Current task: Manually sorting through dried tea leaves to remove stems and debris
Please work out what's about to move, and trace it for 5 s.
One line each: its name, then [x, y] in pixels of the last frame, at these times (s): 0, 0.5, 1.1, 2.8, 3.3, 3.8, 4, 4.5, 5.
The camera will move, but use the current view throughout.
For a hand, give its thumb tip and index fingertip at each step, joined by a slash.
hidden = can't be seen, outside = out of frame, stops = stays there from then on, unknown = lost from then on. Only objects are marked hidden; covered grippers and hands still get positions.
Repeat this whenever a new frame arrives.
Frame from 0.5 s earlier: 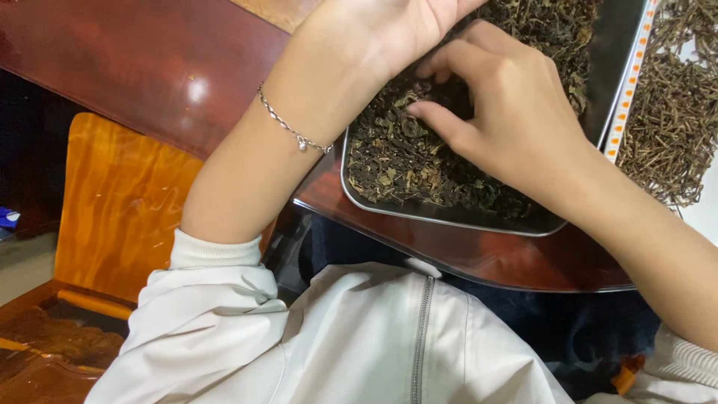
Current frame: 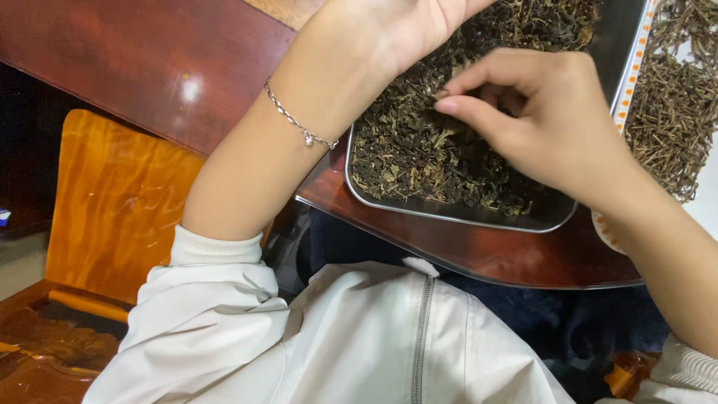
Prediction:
small bunch of tea stems: hidden [475, 4] [477, 7] hidden hidden outside hidden hidden hidden
tea stem with a dark leaf: [442, 94] [524, 55] [516, 60] hidden hidden hidden hidden hidden hidden
right hand: [440, 107]/[446, 102] [507, 70]/[508, 77] [514, 61]/[512, 69] [466, 119]/[478, 114] [500, 80]/[507, 100] [672, 88]/[674, 120] outside outside [634, 168]/[654, 115]

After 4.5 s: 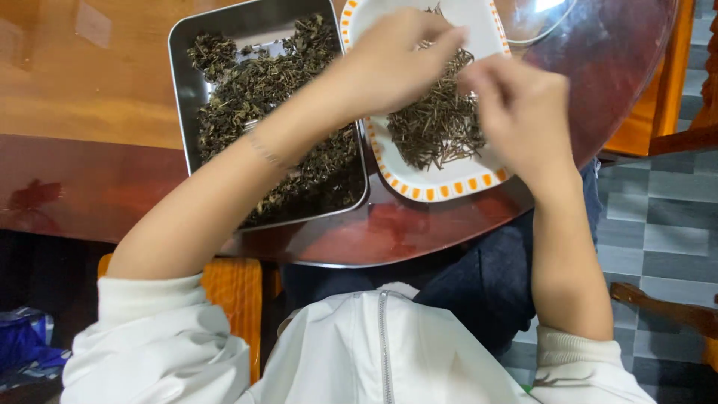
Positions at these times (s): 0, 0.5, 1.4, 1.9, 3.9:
left hand: [462, 28]/[445, 71] [233, 120]/[223, 79] [249, 138]/[261, 128] unknown
right hand: [470, 78]/[461, 86] [425, 134]/[424, 95] [468, 229]/[455, 222] [357, 184]/[335, 166] [467, 133]/[472, 95]

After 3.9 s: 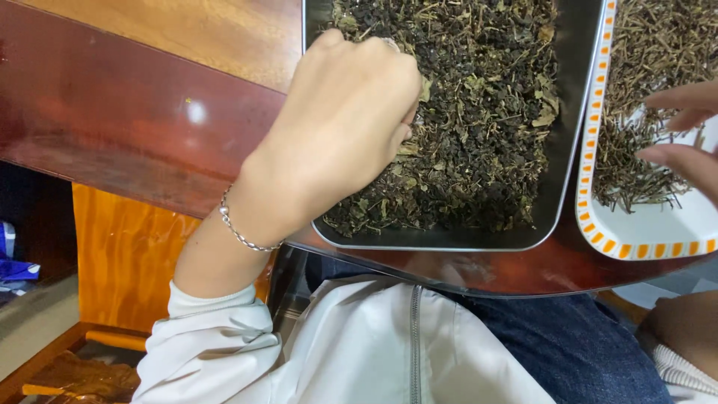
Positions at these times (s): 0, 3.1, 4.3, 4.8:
left hand: [387, 109]/[388, 124] [441, 19]/[444, 12] [453, 9]/[457, 2] [524, 7]/outside

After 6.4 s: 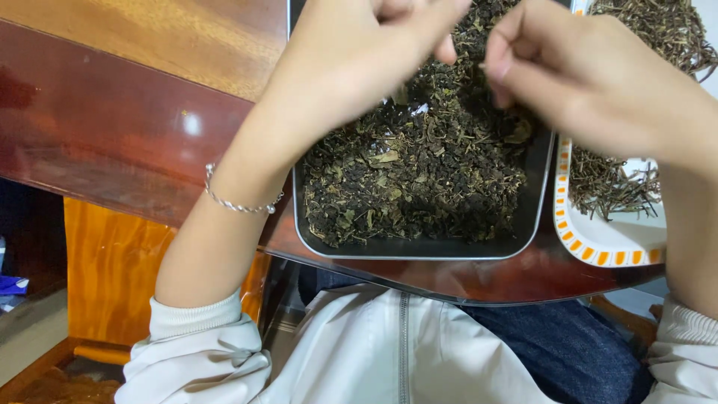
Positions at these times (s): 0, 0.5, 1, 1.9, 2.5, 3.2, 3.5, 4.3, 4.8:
left hand: outside/[441, 69] [465, 126]/[470, 124] [459, 127]/[441, 136] [565, 206]/[647, 203] [489, 179]/[504, 193] [459, 170]/[443, 185] [451, 128]/[448, 143] [457, 84]/[467, 78] [464, 69]/[497, 61]
right hand: [495, 65]/[495, 68] outside [539, 84]/[541, 103] [514, 164]/[537, 102] [624, 143]/[630, 148] [493, 227]/[501, 230] [506, 210]/[509, 212] [476, 202]/[467, 155] [450, 187]/[452, 163]

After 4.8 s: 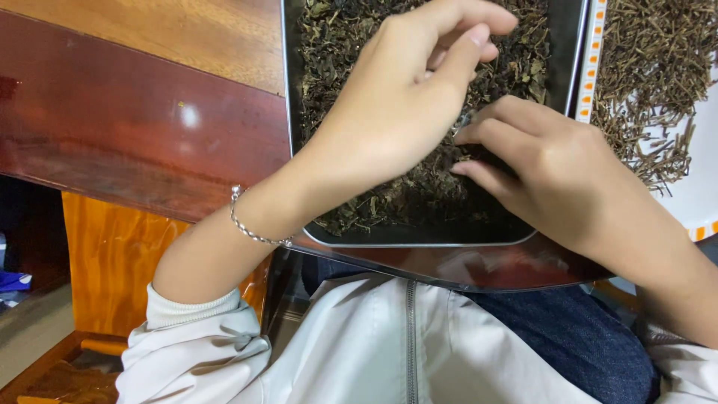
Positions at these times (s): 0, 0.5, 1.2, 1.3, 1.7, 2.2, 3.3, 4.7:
clump of dried tea leaves: hidden [486, 146] [478, 132] [479, 133] [483, 137] [484, 146] [458, 172] [510, 53]
left hand: [479, 38]/[514, 28] [492, 62]/[534, 106] [487, 58]/[561, 96] [486, 56]/[561, 95] [489, 57]/[564, 99] [493, 59]/[558, 122] [457, 128]/[535, 127] outside/[557, 7]
right hand: [460, 168]/[462, 143] [496, 151]/[478, 118] [504, 146]/[498, 141] [510, 139]/[511, 131] [548, 136]/[548, 124] [518, 109]/[520, 94] [711, 92]/[717, 87] [635, 138]/[597, 80]

